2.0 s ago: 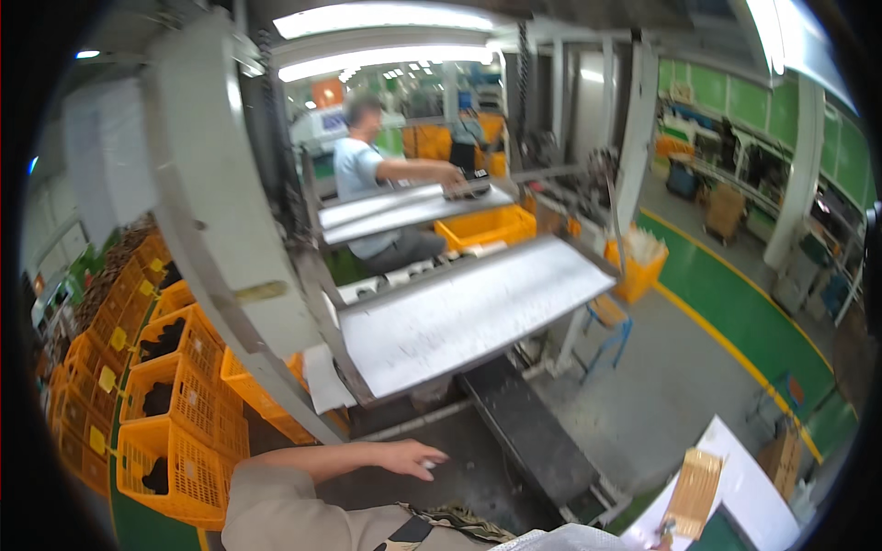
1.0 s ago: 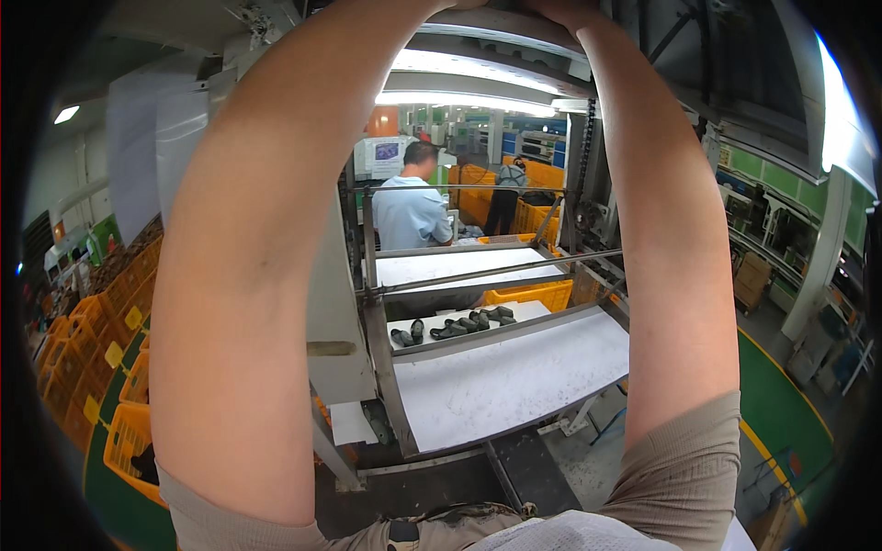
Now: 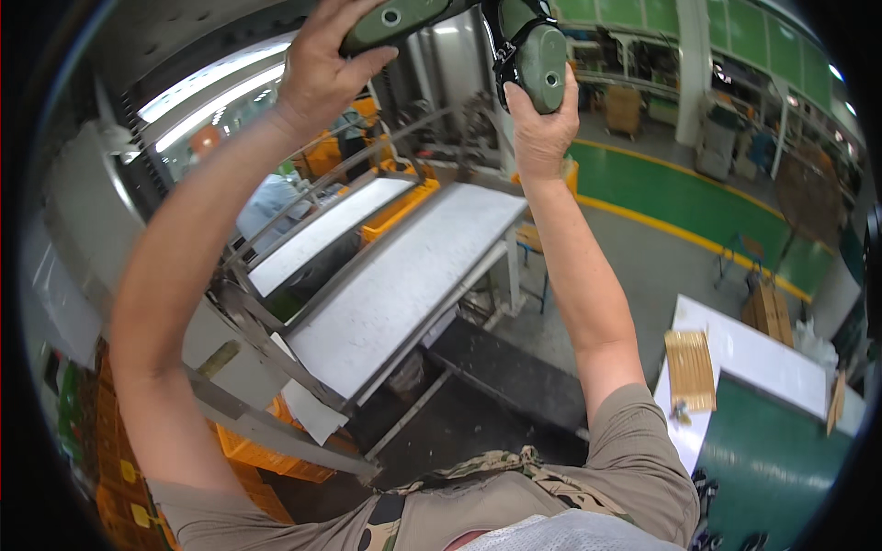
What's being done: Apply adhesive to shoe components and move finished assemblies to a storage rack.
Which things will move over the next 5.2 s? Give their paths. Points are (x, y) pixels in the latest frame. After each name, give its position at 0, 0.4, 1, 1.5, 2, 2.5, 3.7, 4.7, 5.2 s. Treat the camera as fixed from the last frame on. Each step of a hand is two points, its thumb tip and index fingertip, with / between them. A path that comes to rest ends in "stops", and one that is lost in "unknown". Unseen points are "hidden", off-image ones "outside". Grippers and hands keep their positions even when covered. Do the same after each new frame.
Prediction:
black shoe on green last: (400, 17) (585, 147) (511, 401) (409, 454) (317, 285) (335, 285) stops
black shoe on green last: (531, 52) (656, 178) (571, 407) (440, 343) (394, 323) stops
black shoe on green last: hidden (696, 499) (696, 499) (696, 499) (696, 499) (696, 499) (708, 518) hidden hidden
black shoe on green last: hidden (707, 511) (707, 511) (707, 511) (707, 511) (707, 511) (716, 527) hidden hidden
left hand: (394, 50)/outside (573, 201)/(578, 152) (500, 417)/(498, 399) (384, 475)/(381, 451) (308, 305)/(310, 295) (612, 431)/(616, 409) (690, 519)/(693, 499) (643, 463)/(646, 455) (563, 450)/(566, 439)
right hand: (510, 90)/(553, 63) (640, 233)/(678, 212) (571, 429)/(586, 413) (430, 349)/(439, 336) (486, 460)/(495, 450) (605, 493)/(610, 489) outside (665, 506)/(673, 508) (681, 435)/(690, 438)

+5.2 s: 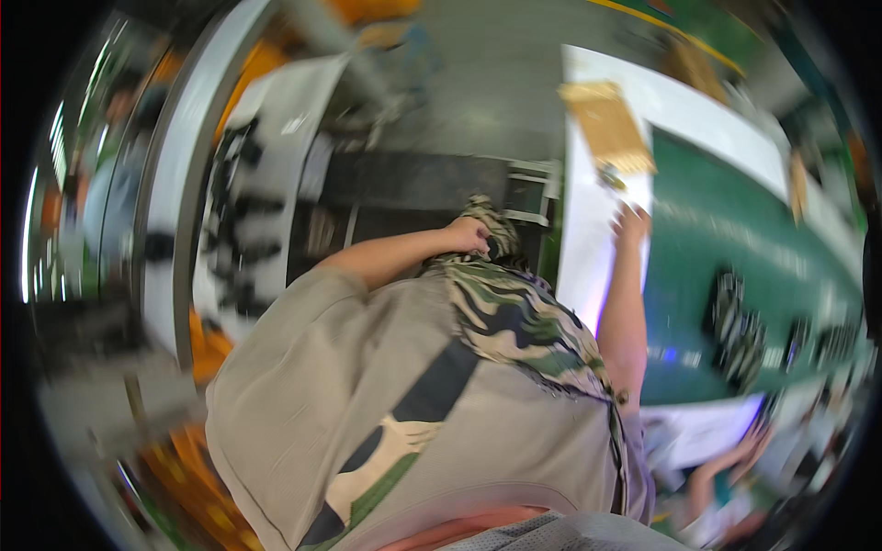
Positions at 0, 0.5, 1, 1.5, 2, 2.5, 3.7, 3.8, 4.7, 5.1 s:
small adhesive brush: (612, 180) (611, 176) (625, 186) (599, 211) (542, 266) (522, 293) (619, 438) (616, 440) (629, 453) (618, 455)
black shoe on green last: hidden hidden hidden hidden hidden hidden (716, 304) (714, 300) (698, 311) (722, 352)
black shoe on green last: (264, 315) (264, 315) (264, 315) (264, 315) (264, 315) (239, 298) hidden hidden hidden hidden
left hand: (487, 252)/(486, 237) (413, 311)/(407, 309) (421, 300)/(421, 297) (365, 347)/(361, 352) (286, 320)/(290, 329) (264, 293)/(257, 288) (714, 304)/(698, 286) (718, 303)/(703, 287) (683, 299)/(681, 300) (704, 329)/(709, 325)
right hand: (621, 204)/(633, 205) (623, 178)/(626, 187) (639, 189)/(635, 195) (620, 213)/(610, 206) (574, 267)/(569, 262) (548, 304)/(545, 295) (611, 431)/(609, 433) (608, 434)/(606, 437) (613, 450)/(617, 450) (606, 452)/(606, 455)

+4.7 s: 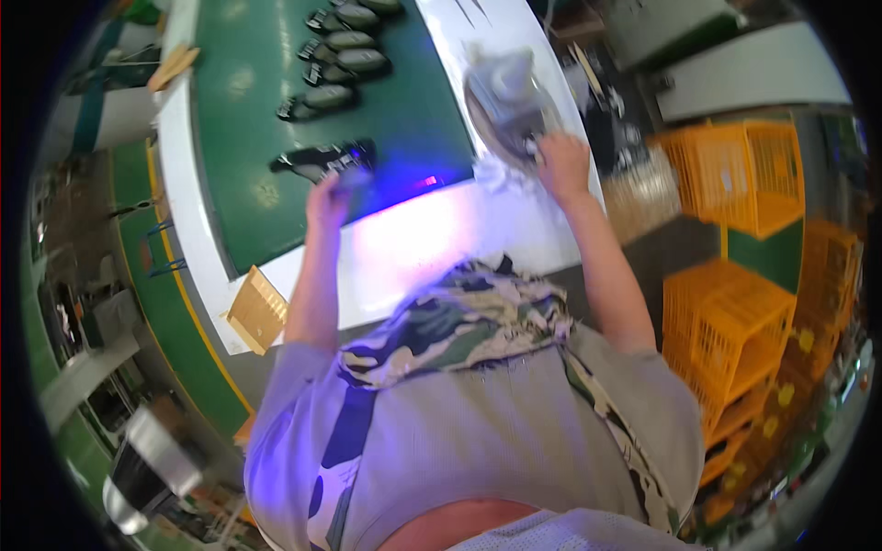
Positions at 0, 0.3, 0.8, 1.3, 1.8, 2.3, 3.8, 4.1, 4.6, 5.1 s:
small adhesive brush: (535, 146) (548, 148) (537, 135) (349, 174) (335, 220) (323, 235) (380, 299) (388, 300) (376, 343) (380, 391)
black shoe on green last: (324, 163) (309, 189) (287, 221) (356, 302) (357, 310) (348, 277) (353, 325) (363, 352) (366, 411) (442, 457)
left hand: (333, 171)/(339, 161) (311, 213)/(312, 181) (341, 220)/(304, 196) (346, 271)/(308, 266) (342, 286)/(308, 283) (352, 299)/(326, 269) (359, 341)/(350, 312) (366, 365)/(356, 343) (383, 409)/(360, 402) (437, 457)/(438, 453)
right hand: (546, 152)/(544, 147) (555, 153)/(561, 149) (536, 136)/(541, 132) (349, 183)/(354, 160) (338, 223)/(335, 207) (328, 240)/(323, 220) (387, 300)/(381, 284) (395, 302)/(386, 289) (377, 344)/(369, 337) (379, 391)/(375, 387)

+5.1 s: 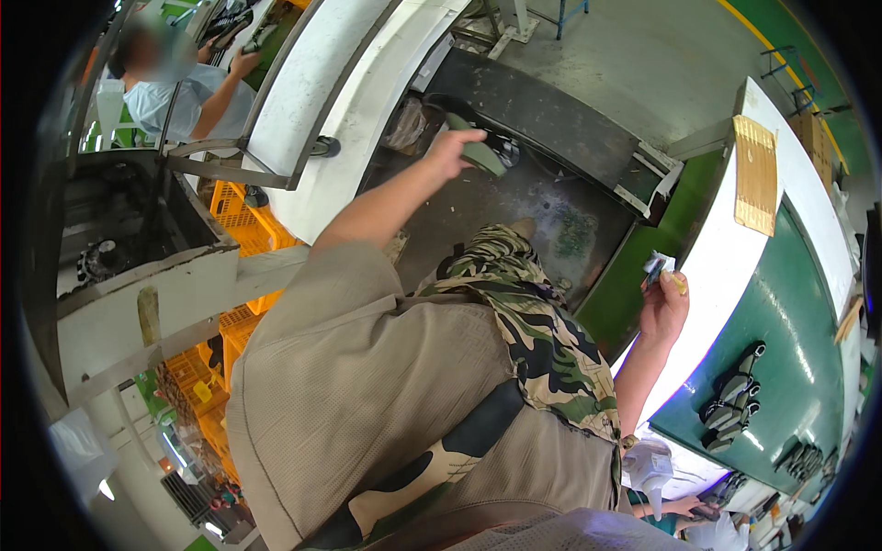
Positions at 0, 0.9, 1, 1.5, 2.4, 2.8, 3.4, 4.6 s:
small adhesive brush: (663, 270) (653, 413) (645, 436) (617, 465) (715, 455) (741, 435) (732, 462) (697, 414)
black shoe on green last: (748, 364) (748, 364) (748, 364) (734, 355) (739, 398) (725, 422) (718, 410) (702, 363)
left hand: (479, 135)/(477, 134) (671, 302)/(666, 295) (697, 343)/(689, 330) (740, 369)/(735, 348) (729, 398)/(751, 400) (736, 411)/(747, 423) (704, 395)/(730, 404) (703, 358)/(700, 350)
right hand: (666, 272)/(671, 274) (658, 419)/(654, 420) (648, 439)/(645, 441) (621, 464)/(615, 468) (713, 454)/(711, 460) (737, 436)/(737, 441) (728, 464)/(731, 466) (692, 416)/(700, 420)

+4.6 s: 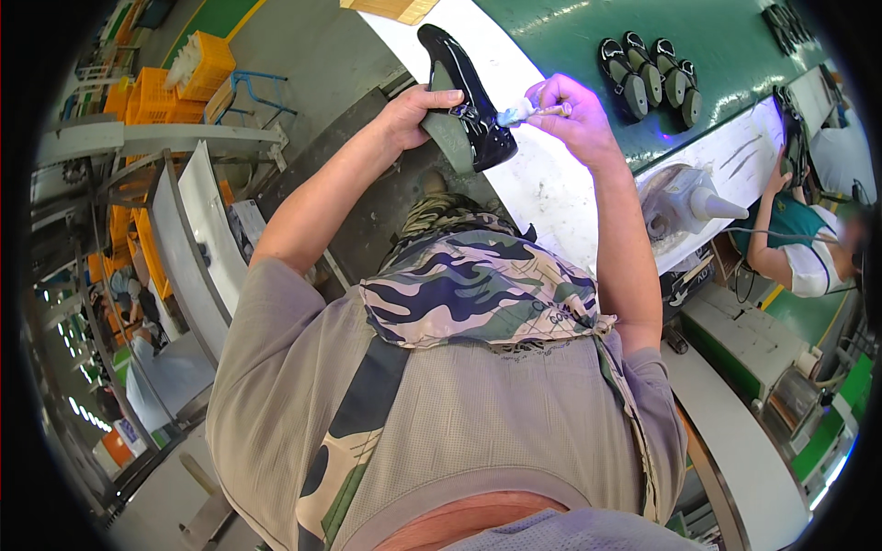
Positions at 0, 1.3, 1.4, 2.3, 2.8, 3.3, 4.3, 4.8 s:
small adhesive brush: (531, 113) (339, 149) (349, 150) (561, 151) (642, 239) (645, 206) (622, 96) (590, 92)
black shoe on green last: (466, 99) (273, 249) (270, 272) hidden hidden hidden hidden hidden
black shoe on green last: (623, 79) (623, 79) (623, 79) (623, 79) (601, 88) (593, 78) (525, 136) (509, 128)
left hand: (461, 97)/(468, 97) (283, 240)/(286, 238) (277, 262)/(281, 261) (448, 128)/(451, 124) (630, 99)/(604, 101) (583, 88)/(599, 89) (543, 120)/(574, 83) (485, 162)/(514, 121)
right hand: (532, 121)/(546, 110) (337, 149)/(341, 143) (348, 148)/(352, 143) (570, 146)/(577, 152) (644, 235)/(646, 239) (646, 207)/(650, 213) (621, 95)/(630, 93) (589, 96)/(599, 84)

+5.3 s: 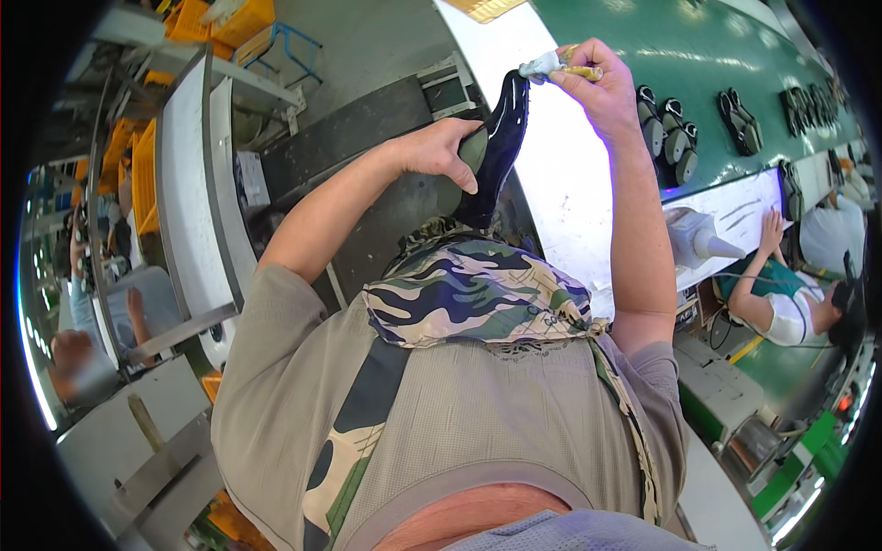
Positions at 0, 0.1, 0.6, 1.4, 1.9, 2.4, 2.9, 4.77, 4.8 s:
small adhesive brush: (557, 67) (517, 75) (387, 136) (371, 158) (342, 169) (438, 166) (584, 195) (651, 86) (653, 88)
black shoe on green last: (493, 149) (466, 152) (355, 167) (306, 198) (289, 239) hidden hidden hidden hidden
black shoe on green last: (649, 121) (649, 121) (649, 121) (649, 121) (649, 121) (649, 121) (649, 121) (609, 102) (608, 102)
left hand: (470, 188)/(490, 151) (453, 191)/(469, 152) (364, 185)/(381, 160) (321, 203)/(319, 186) (302, 238)/(300, 231) (257, 316)/(259, 313) (494, 165)/(495, 162) (603, 92)/(631, 65) (601, 92)/(629, 65)
right hand: (553, 75)/(571, 72) (516, 81)/(533, 75) (392, 142)/(402, 130) (367, 162)/(375, 154) (340, 172)/(346, 166) (436, 164)/(442, 162) (588, 187)/(593, 195) (657, 86)/(661, 87) (657, 88)/(662, 88)

